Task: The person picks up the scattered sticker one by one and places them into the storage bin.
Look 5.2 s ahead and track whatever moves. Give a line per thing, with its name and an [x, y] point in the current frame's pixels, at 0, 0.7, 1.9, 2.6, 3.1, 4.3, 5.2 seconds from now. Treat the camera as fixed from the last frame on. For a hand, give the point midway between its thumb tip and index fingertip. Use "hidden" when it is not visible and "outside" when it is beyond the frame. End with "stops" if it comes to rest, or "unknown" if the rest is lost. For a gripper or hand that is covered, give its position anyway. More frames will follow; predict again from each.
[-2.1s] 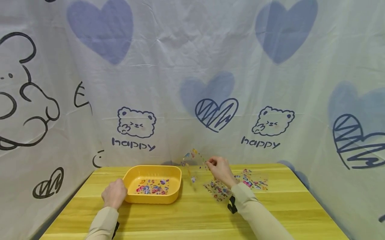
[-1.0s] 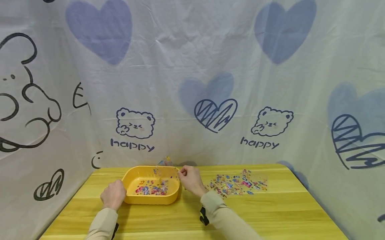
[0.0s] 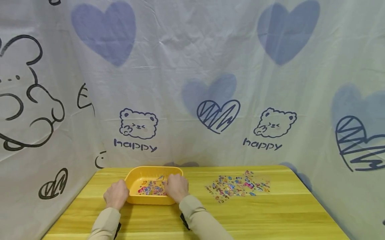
clear sticker sheet with dark blue and white cartoon stickers: [254, 181] [254, 181] [254, 181] [254, 181] hidden [259, 187] [261, 189]
right hand: [167, 182] [168, 184] [193, 183] [218, 181] [240, 178] [268, 184] [272, 187]

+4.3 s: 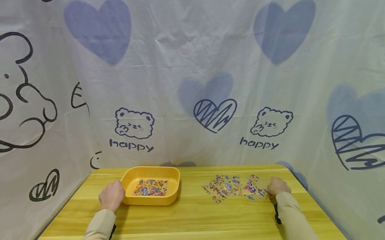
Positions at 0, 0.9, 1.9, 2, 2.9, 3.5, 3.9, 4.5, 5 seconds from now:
clear sticker sheet with dark blue and white cartoon stickers: [256, 187] [258, 188] [262, 188] [261, 186] [265, 171] [241, 169] [229, 170] [211, 169] [199, 166]
right hand: [265, 183] [269, 186] [272, 180] [272, 178] [272, 164] [251, 164] [238, 164] [221, 162] [211, 161]

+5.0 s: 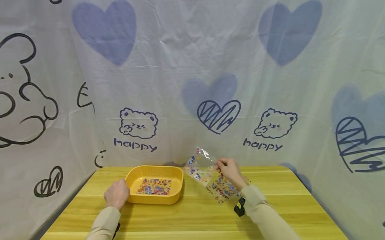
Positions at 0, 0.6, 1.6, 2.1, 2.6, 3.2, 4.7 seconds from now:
clear sticker sheet with dark blue and white cartoon stickers: [201, 166] [182, 170] [163, 176] [157, 185] stops
right hand: [213, 161] [195, 161] [175, 164] [169, 173] [173, 172] [179, 175] [222, 182]

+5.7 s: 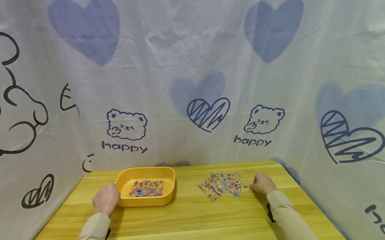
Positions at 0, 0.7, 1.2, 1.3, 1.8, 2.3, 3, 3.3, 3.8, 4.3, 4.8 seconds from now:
clear sticker sheet with a large pink cartoon sticker: [234, 185] [235, 185] [239, 182] [239, 182] [239, 182] [237, 180] [219, 176] [209, 177] [191, 177] [193, 172] [179, 175]
right hand: [248, 183] [247, 186] [249, 181] [248, 181] [248, 180] [246, 171] [227, 165] [216, 166] [201, 163] [203, 159] [190, 163]

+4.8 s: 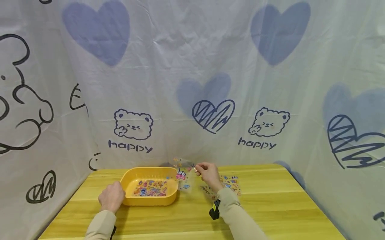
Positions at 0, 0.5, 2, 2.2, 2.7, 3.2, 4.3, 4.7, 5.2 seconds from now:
clear sticker sheet with a large pink cartoon sticker: [183, 175] [166, 174] [151, 189] stops
right hand: [194, 164] [180, 167] [162, 174] [163, 173] [168, 173] [179, 173] [225, 173] [232, 174] [235, 180]

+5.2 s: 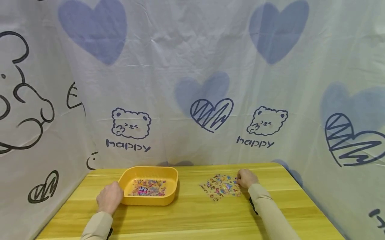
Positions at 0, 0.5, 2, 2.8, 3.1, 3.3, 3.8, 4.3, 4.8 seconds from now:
clear sticker sheet with light blue and yellow stickers: [227, 185] [231, 186] [230, 177] [220, 175] [215, 174] [212, 172] [201, 165] [185, 167] [166, 172]
right hand: [234, 178] [239, 182] [237, 169] [229, 166] [224, 165] [221, 163] [211, 156] [197, 156] [180, 160]

